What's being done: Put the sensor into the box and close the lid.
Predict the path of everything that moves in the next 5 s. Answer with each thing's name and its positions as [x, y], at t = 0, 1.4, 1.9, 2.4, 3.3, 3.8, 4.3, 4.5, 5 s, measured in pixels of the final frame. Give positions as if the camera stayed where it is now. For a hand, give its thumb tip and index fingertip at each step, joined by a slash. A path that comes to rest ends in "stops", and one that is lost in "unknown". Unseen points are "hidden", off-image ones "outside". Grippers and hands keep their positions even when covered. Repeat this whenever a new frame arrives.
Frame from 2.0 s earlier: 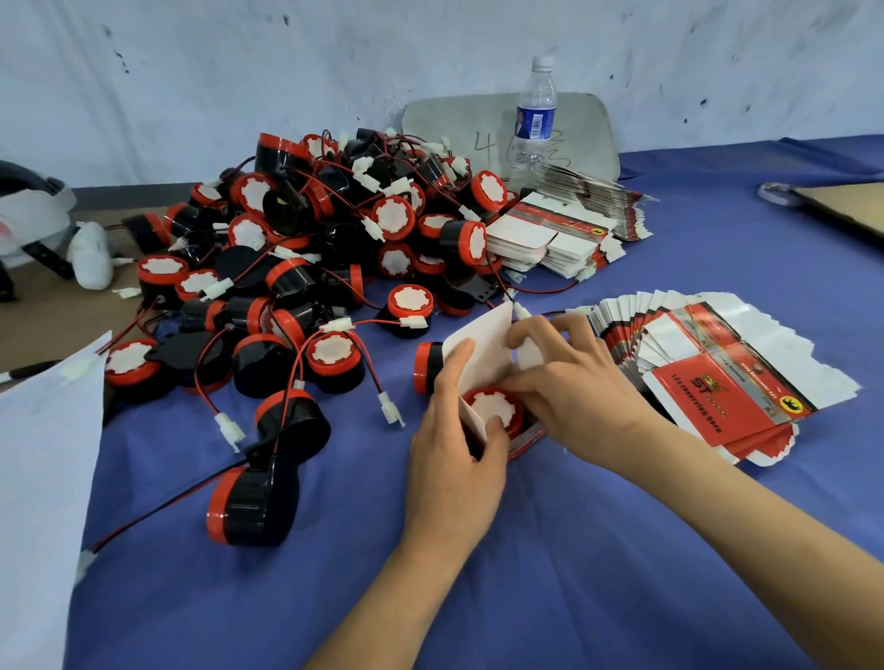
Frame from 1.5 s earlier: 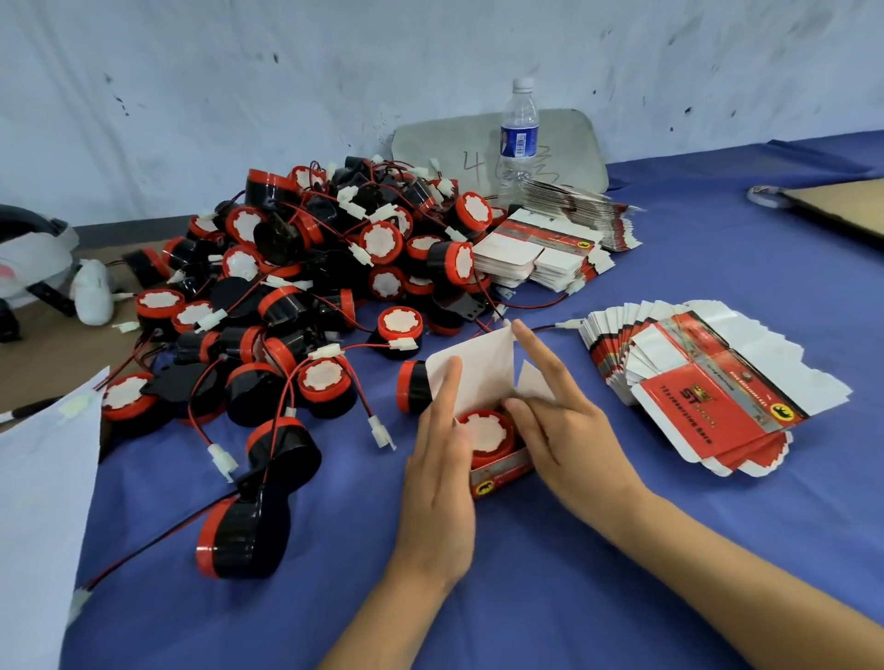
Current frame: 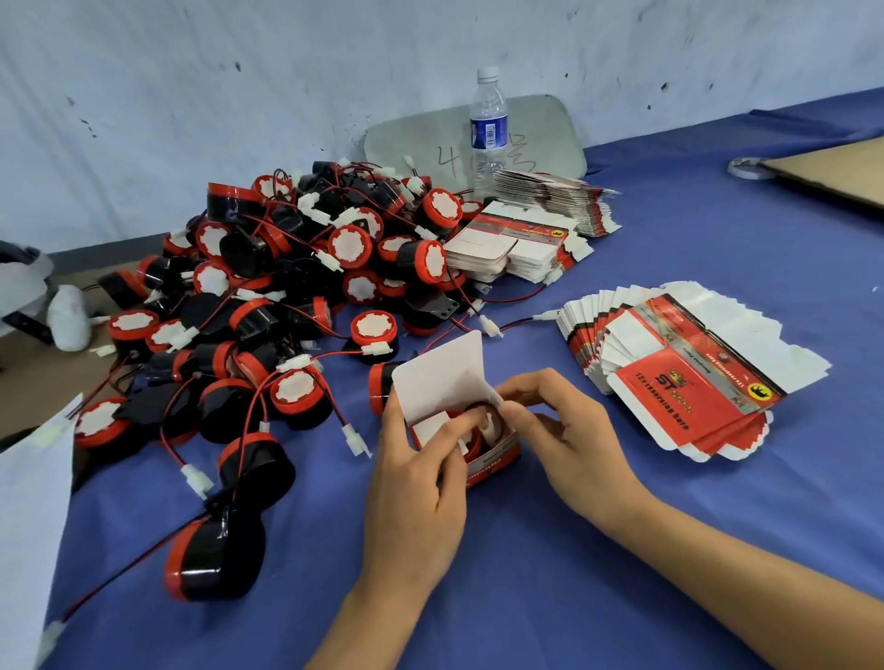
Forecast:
red and white packaging box: [459, 428] [461, 427] [471, 445] stops
left hand: [452, 439]/[486, 406] [452, 450]/[454, 397] [456, 432]/[485, 421] [445, 424]/[440, 392] [435, 473]/[440, 479] [466, 475]/[461, 468] [447, 484]/[468, 444] [454, 483]/[459, 436] [465, 483]/[456, 410]
right hand: [503, 403]/[493, 394] [483, 405]/[472, 405] [469, 441]/[462, 413] [467, 425]/[453, 402] [483, 458]/[460, 436] [488, 473]/[460, 437] [491, 474]/[462, 436] [485, 478]/[472, 395] [477, 483]/[467, 404]

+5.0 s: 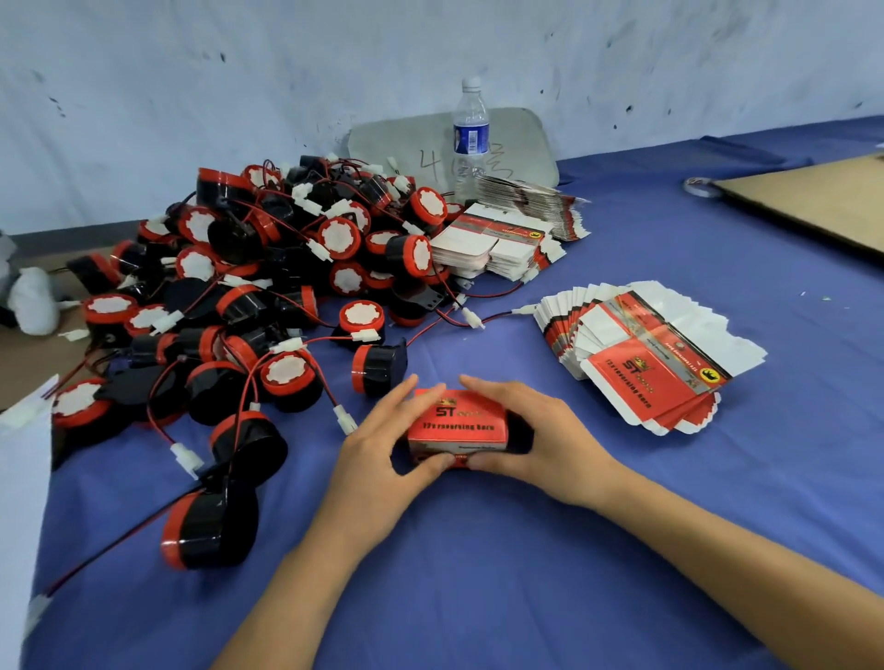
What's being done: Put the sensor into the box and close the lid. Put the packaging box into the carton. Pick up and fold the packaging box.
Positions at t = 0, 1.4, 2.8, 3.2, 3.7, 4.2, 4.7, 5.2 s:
red and white packaging box: [663, 351] [663, 351] [657, 353] [654, 345] [680, 334] [661, 334] stops
left hand: [453, 456]/[448, 387] [446, 439]/[465, 418] [449, 454]/[474, 432] [453, 449]/[471, 429] [704, 366]/[684, 284] [674, 368]/[661, 274] [674, 368]/[669, 277] [674, 365]/[658, 274]
right hand: [465, 456]/[455, 384] [704, 351]/[733, 320] [714, 356]/[765, 341] [748, 350]/[759, 323] [725, 356]/[751, 308] [702, 373]/[733, 310] [695, 372]/[726, 319] [686, 373]/[749, 301]

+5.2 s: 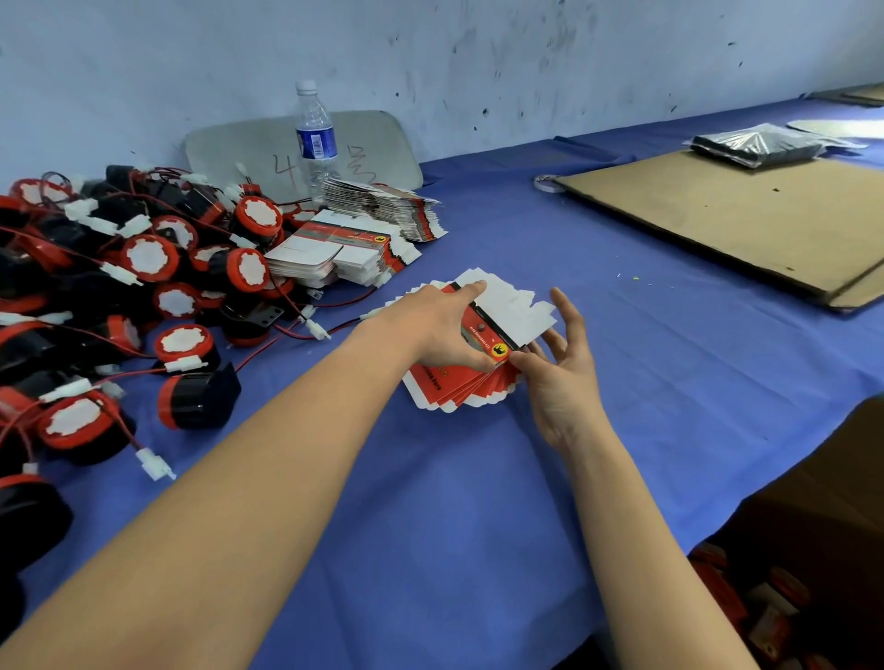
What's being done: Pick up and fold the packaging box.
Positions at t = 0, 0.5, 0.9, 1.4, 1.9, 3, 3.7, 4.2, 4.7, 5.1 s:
red and white packaging box: [483, 332] [497, 333] [572, 253] [303, 423] [250, 412] [275, 428] [230, 471] [288, 414] [252, 407] [259, 398]
left hand: [495, 356]/[481, 271] [507, 348]/[518, 269] [554, 273]/[558, 253] [232, 386]/[252, 339] [247, 407]/[222, 362] [200, 432]/[253, 376] [151, 394]/[163, 347] [270, 413]/[278, 393] [236, 394]/[182, 348] [247, 405]/[248, 376]
right hand: [507, 362]/[547, 290] [500, 363]/[532, 296] [508, 352]/[523, 316] [306, 344]/[355, 285] [255, 367]/[288, 285] [230, 411]/[265, 288] [170, 553]/[149, 371] [317, 353]/[289, 356] [258, 394]/[262, 345] [241, 401]/[279, 359]

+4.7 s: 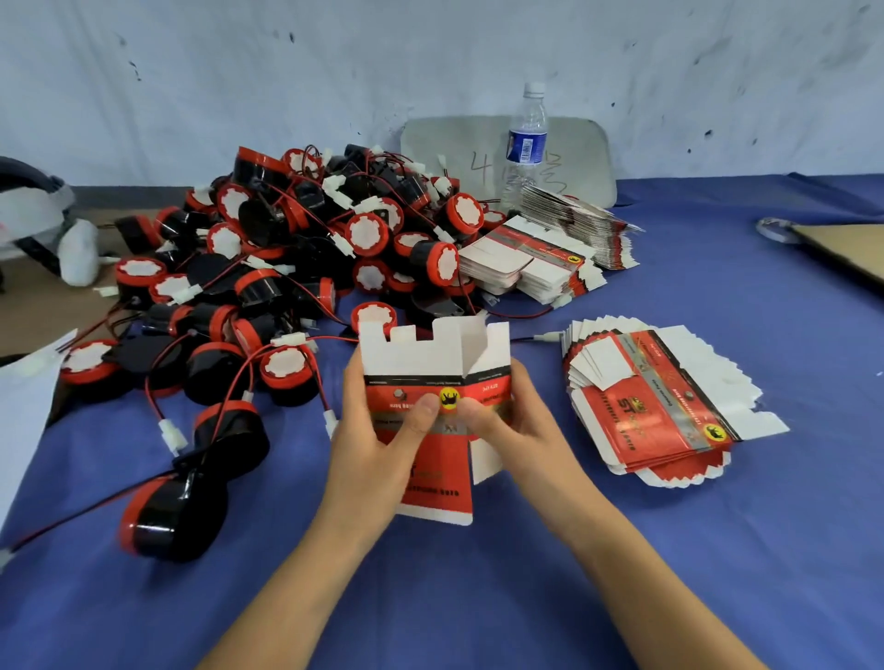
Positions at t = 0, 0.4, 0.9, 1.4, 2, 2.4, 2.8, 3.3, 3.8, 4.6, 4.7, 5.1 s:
red and white packaging box: [435, 407] [447, 404] [458, 417] [468, 424] [477, 432] [479, 431] [474, 435] [484, 441] [488, 441] [459, 463] [456, 463] [478, 450]
left hand: [436, 396]/[392, 332] [444, 412]/[444, 378] [439, 403]/[456, 382] [446, 406]/[419, 353] [495, 454]/[441, 368] [487, 437]/[458, 352] [468, 425]/[447, 357] [474, 434]/[460, 367] [484, 434]/[479, 398] [406, 393]/[426, 370] [413, 398]/[430, 367] [425, 392]/[432, 355]
right hand: [453, 402]/[459, 350] [442, 407]/[475, 370] [455, 392]/[491, 348] [478, 400]/[442, 362] [502, 387]/[496, 340] [506, 384]/[500, 314] [492, 376]/[458, 385] [514, 373]/[475, 390] [506, 385]/[475, 397] [468, 398]/[454, 405] [466, 417]/[449, 389] [481, 426]/[445, 368]

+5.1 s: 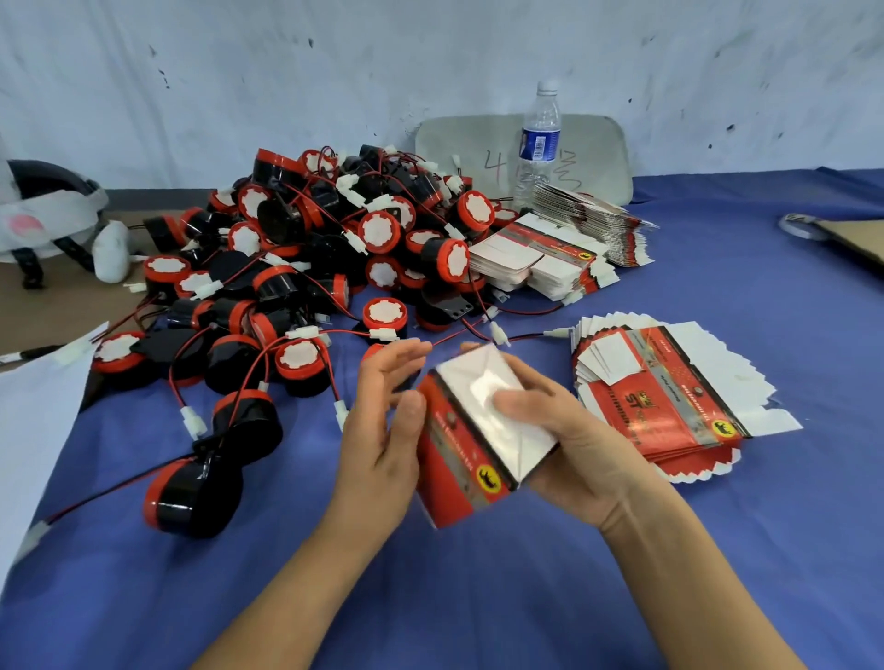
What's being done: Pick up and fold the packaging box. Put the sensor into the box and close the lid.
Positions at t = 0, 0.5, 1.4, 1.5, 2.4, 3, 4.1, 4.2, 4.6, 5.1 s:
red and white packaging box: [477, 435] [459, 404] [455, 402] [458, 405] [491, 398] stops
round red and black sensor: [376, 355] [376, 355] [376, 355] [376, 355] [377, 338] [453, 373] [475, 396] [453, 388] [481, 406] [527, 483]
left hand: [427, 379]/[437, 345] [427, 404]/[459, 393] [433, 397]/[473, 389] [443, 396]/[476, 366] [389, 369]/[311, 291] [444, 401]/[436, 340] [481, 430]/[464, 368] [458, 419]/[443, 358] [462, 393]/[474, 358] [481, 407]/[492, 391]
right hand: [481, 413]/[449, 358] [475, 390]/[473, 342] [452, 386]/[493, 322] [450, 401]/[504, 319] [546, 349]/[553, 319] [522, 387]/[505, 332] [608, 331]/[609, 304] [647, 308]/[634, 289] [465, 421]/[458, 340] [489, 404]/[463, 377]

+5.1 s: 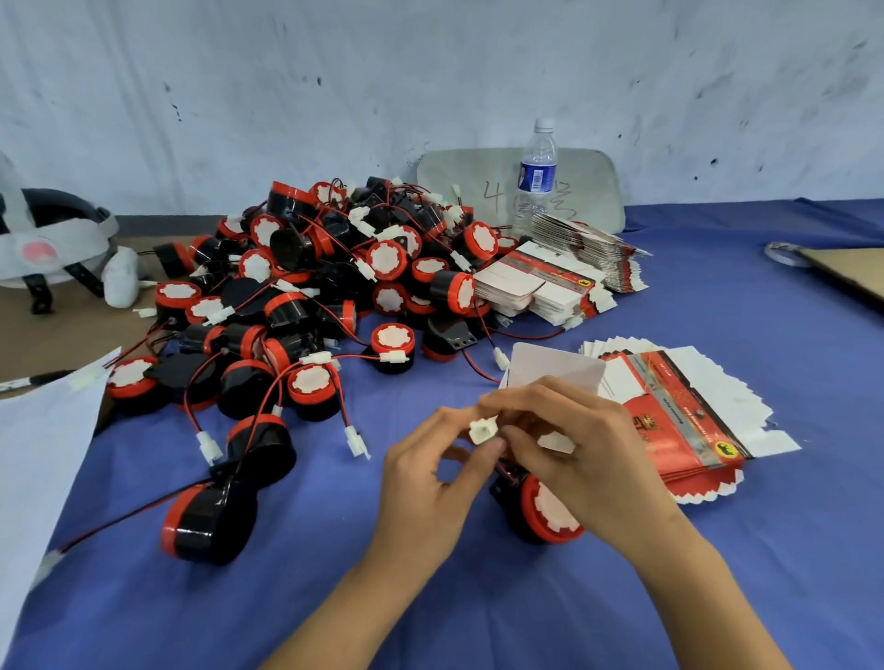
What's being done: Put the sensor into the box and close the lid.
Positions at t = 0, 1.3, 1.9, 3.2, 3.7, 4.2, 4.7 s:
red and white packaging box: [550, 387] [541, 420] [519, 434] [536, 434] [534, 436] [522, 428] [526, 423]
round red and black sensor: [541, 506] [661, 328] [540, 419] [519, 442] [520, 442] [518, 439] [528, 442]
left hand: [497, 430]/[506, 415] [539, 456]/[462, 350] [559, 481]/[518, 383] [544, 456]/[520, 382] [543, 452]/[518, 380] [541, 458]/[520, 383] [556, 458]/[519, 381]
right hand: [503, 427]/[479, 401] [627, 374]/[671, 288] [502, 430]/[519, 372] [569, 327]/[564, 344] [546, 379]/[550, 372] [545, 416]/[534, 386] [555, 419]/[565, 433]

